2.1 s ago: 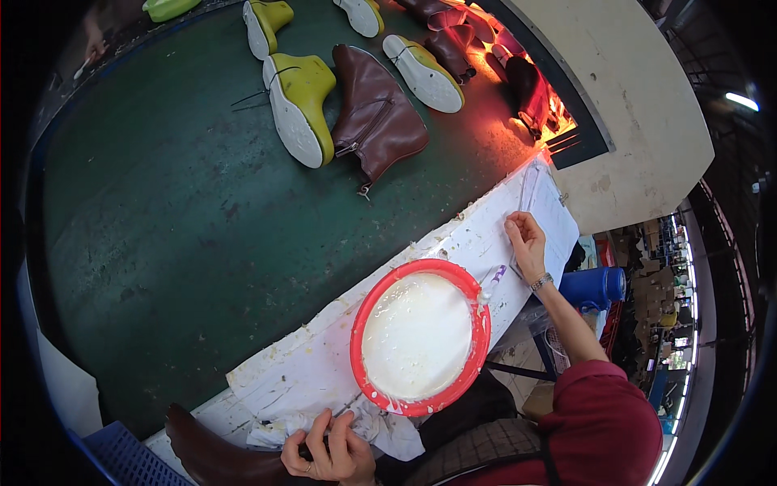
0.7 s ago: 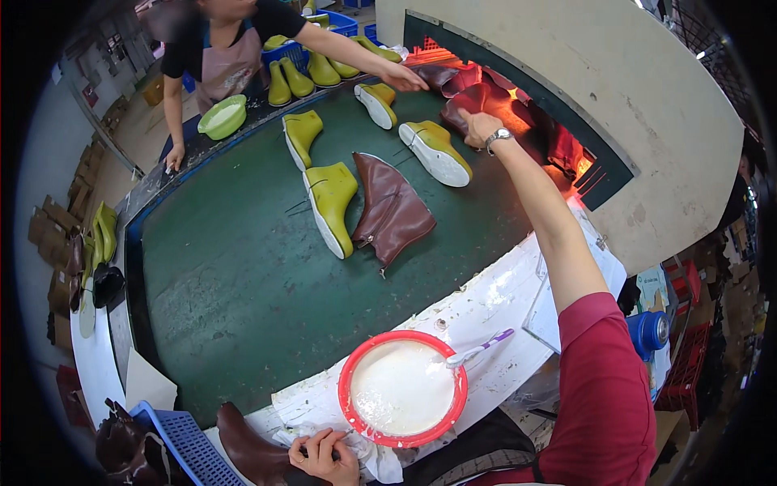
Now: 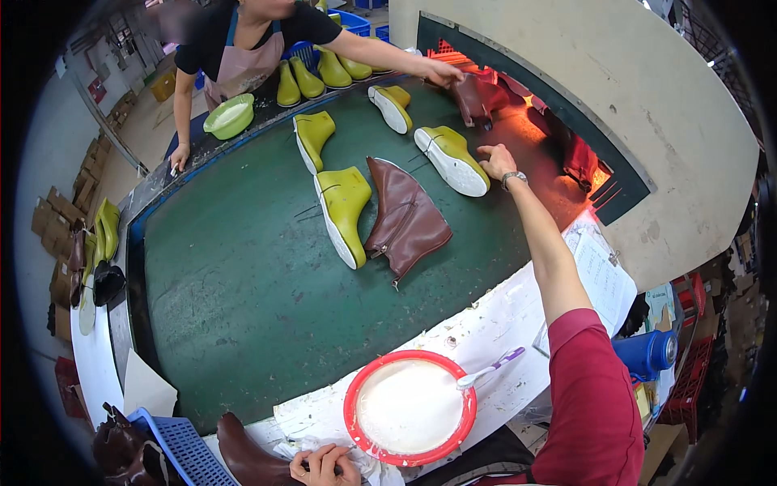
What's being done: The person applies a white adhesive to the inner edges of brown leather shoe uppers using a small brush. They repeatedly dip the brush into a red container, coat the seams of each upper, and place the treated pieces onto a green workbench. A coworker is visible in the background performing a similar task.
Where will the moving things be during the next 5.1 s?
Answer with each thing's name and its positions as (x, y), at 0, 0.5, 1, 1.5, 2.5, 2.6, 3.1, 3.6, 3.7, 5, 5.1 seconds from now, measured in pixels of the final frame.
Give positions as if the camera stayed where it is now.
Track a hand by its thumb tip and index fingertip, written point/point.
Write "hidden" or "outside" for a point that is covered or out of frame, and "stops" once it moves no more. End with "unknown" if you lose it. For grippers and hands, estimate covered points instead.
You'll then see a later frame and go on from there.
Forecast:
white and purple toothbrush: (490, 368) (490, 368) (490, 368) (490, 368) (490, 368) (490, 368) (490, 368) (490, 368) (490, 368) (467, 367) (458, 384)
brown leather boot upper: (255, 459) (255, 459) (255, 459) (255, 459) (255, 459) (255, 459) (255, 459) (275, 460) (273, 458) (201, 434) (227, 421)
left hand: (337, 456)/(341, 450) (339, 455)/(342, 451) (336, 448)/(342, 446) (336, 444)/(342, 443) (334, 442)/(341, 443) (334, 443)/(342, 443) (339, 441)/(346, 440) (343, 443)/(350, 442) (341, 441)/(348, 440) outside outside
right hand: (480, 166)/(479, 149) (498, 174)/(489, 169) (500, 248)/(509, 214) (507, 157)/(507, 112) (501, 276)/(515, 235) (501, 276)/(515, 235) (505, 270)/(521, 228) unknown

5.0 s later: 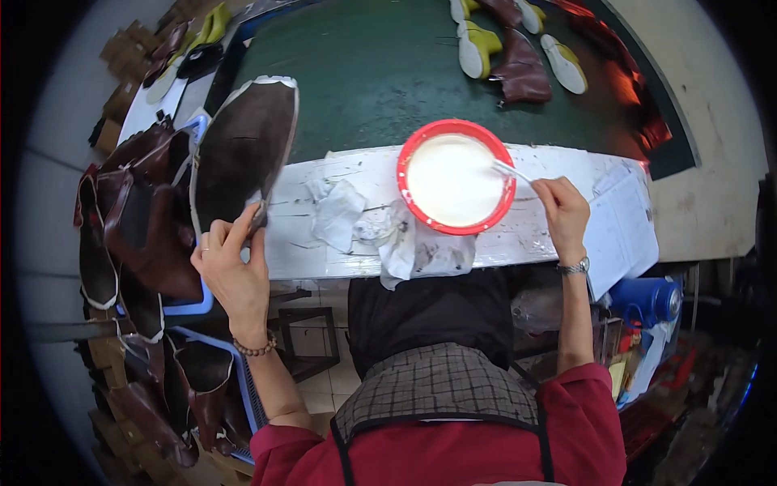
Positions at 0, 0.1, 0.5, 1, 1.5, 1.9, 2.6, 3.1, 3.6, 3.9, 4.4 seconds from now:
white and purple toothbrush: (517, 174) (507, 177) (503, 195) (514, 185) (447, 177) (460, 174) (510, 190) (481, 139) (477, 168) (503, 111) (457, 206)
brown leather boot upper: (243, 158) (275, 157) (327, 203) (322, 216) (351, 239) (322, 175) (313, 176) (374, 164) (388, 141) (396, 176) (364, 110)
left hand: (264, 233)/(256, 205) (272, 234)/(279, 206) (324, 222)/(297, 172) (318, 190)/(322, 174) (348, 213)/(349, 198) (317, 153)/(306, 138) (299, 233)/(274, 192) (352, 231)/(312, 193) (363, 206)/(327, 168) (352, 227)/(324, 191) (358, 168)/(309, 136)
right hand: (538, 187)/(539, 186) (530, 188)/(535, 187) (519, 205)/(526, 200) (528, 197)/(529, 190) (462, 182)/(464, 171) (482, 185)/(483, 174) (518, 196)/(523, 190) (495, 154)/(498, 141) (494, 181)/(493, 169) (516, 128)/(515, 116) (478, 215)/(481, 197)

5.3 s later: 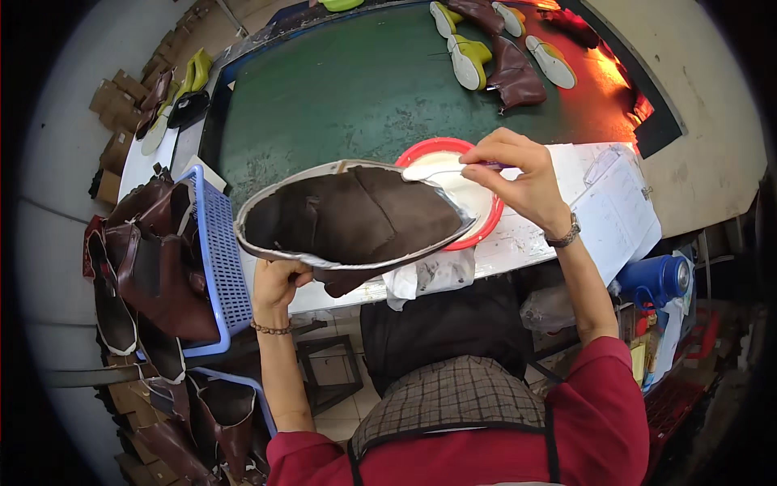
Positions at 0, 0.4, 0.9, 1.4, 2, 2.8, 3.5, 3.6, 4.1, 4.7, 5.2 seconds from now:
white and purple toothbrush: (449, 169) (438, 162) (443, 164) (387, 169) (518, 168) (523, 169) (526, 169) (520, 165) (522, 167) (515, 174) (494, 188)
brown leather boot upper: (354, 225) (370, 235) (389, 239) (436, 260) (364, 103) (430, 87) stops
brown leather boot upper: (160, 286) (160, 286) (160, 286) (160, 286) (160, 286) (160, 286) (160, 286) (160, 286) (160, 286) (203, 217) (303, 239)
left hand: (297, 261)/(297, 239) (308, 257)/(302, 226) (336, 267)/(333, 229) (368, 283)/(383, 260) (326, 147)/(329, 123) (444, 247)/(467, 224) (224, 417)/(209, 391) (150, 400)/(135, 397) (157, 330)/(123, 329) (195, 264)/(199, 253) (318, 223)/(291, 189)
right hand: (477, 173)/(477, 162) (463, 163)/(462, 153) (466, 165)/(465, 157) (419, 157)/(414, 146) (526, 163)/(525, 174) (525, 172)/(522, 189) (533, 164)/(531, 155) (533, 164)/(532, 154) (531, 164)/(528, 155) (528, 170)/(522, 176) (511, 192)/(511, 184)

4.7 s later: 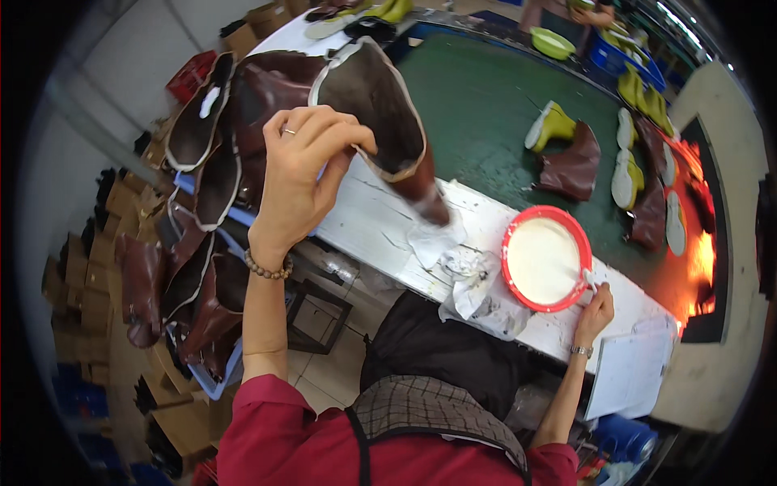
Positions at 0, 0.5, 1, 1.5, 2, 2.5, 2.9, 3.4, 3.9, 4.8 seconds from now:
white and purple toothbrush: (591, 283) (579, 281) (591, 273) (549, 254) (576, 277) (584, 287) (557, 260) (574, 256) (563, 268) (593, 270)
brown leather boot upper: (382, 122) (416, 206) (432, 239) (461, 249) (440, 190) (439, 185) (502, 207) (521, 193) (515, 169) (456, 227)
left hand: (345, 151)/(362, 146) (439, 204)/(442, 162) (447, 227)/(448, 209) (479, 228)/(479, 217) (457, 196)/(435, 137) (404, 218)/(423, 175) (458, 243)/(476, 200) (479, 228)/(489, 183) (466, 197)/(480, 157) (402, 223)/(420, 203)
right hand: (603, 287)/(594, 288) (586, 293)/(590, 288) (591, 287)/(596, 277) (555, 265)/(562, 257) (579, 284)/(584, 281) (588, 296)/(591, 294) (562, 273)/(565, 269) (576, 270)/(587, 262) (568, 284)/(572, 281) (593, 280)/(602, 272)

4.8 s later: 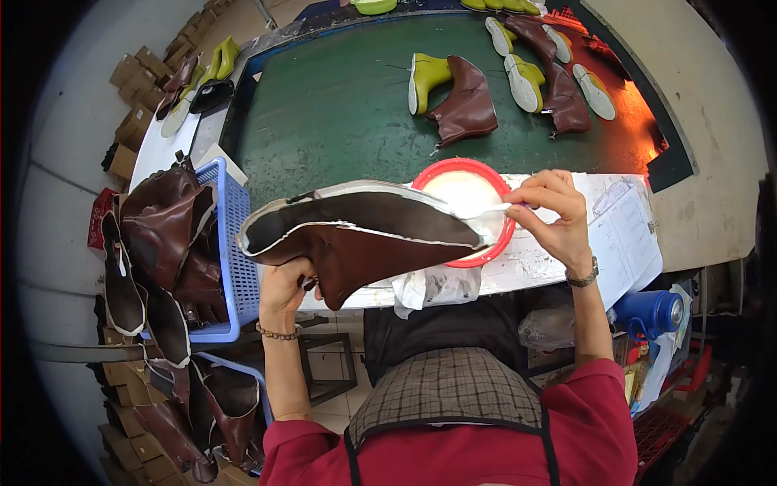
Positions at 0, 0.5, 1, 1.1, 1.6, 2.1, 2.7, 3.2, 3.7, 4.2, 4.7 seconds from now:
white and purple toothbrush: (495, 209) (432, 183) (508, 146) (532, 179) (527, 210) stops
brown leather boot upper: (358, 241) (416, 258) (352, 197) (337, 141) (425, 20) (468, 33) stops
brown leather boot upper: (121, 277) (121, 277) (121, 277) (121, 277) (121, 277) (121, 277) (121, 277) (121, 277) (121, 277) (121, 277) (72, 272)
left hand: (311, 269)/(313, 244) (361, 273)/(375, 255) (319, 245)/(327, 222) (319, 204)/(322, 192) (425, 36)/(421, 38) (337, 299)/(365, 283) (396, 262)/(403, 266) (406, 280)/(415, 284) (354, 333)/(361, 333) (147, 318)/(128, 313) (67, 329)/(57, 318)
right hand: (507, 212)/(510, 200) (460, 182)/(458, 169) (518, 155)/(517, 149) (534, 183)/(533, 181) (550, 291)/(553, 299) (494, 343)/(496, 347) (524, 296)/(525, 302) (516, 299)/(517, 302) (533, 278)/(525, 283) (541, 274)/(538, 279) (543, 268)/(541, 274)

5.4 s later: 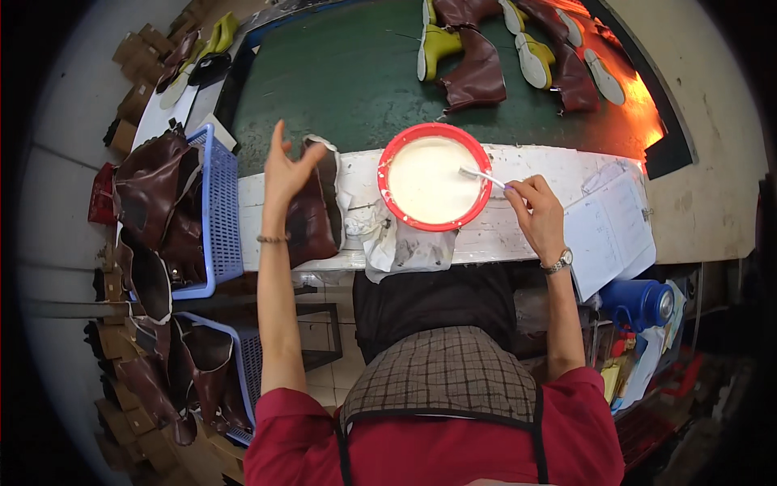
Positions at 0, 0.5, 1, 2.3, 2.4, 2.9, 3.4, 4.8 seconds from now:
white and purple toothbrush: (490, 180) (482, 184) (435, 161) (483, 182) (488, 178) (476, 118) (441, 190) (471, 170)
brown leather boot upper: (313, 207) (306, 207) (360, 238) (293, 172) (308, 161) (401, 182) (357, 118) (335, 139)
left hand: (317, 149)/(283, 124) (309, 190)/(278, 148) (362, 223)/(365, 190) (284, 227)/(269, 182) (293, 226)/(279, 176) (366, 237)/(343, 194) (348, 180)/(315, 140) (306, 180)/(281, 147)
right hand: (512, 194)/(511, 187) (502, 190)/(501, 182) (456, 166)/(453, 152) (496, 186)/(499, 181) (498, 183)/(500, 177) (488, 135)/(489, 123) (462, 193)/(464, 175) (483, 180)/(483, 177)

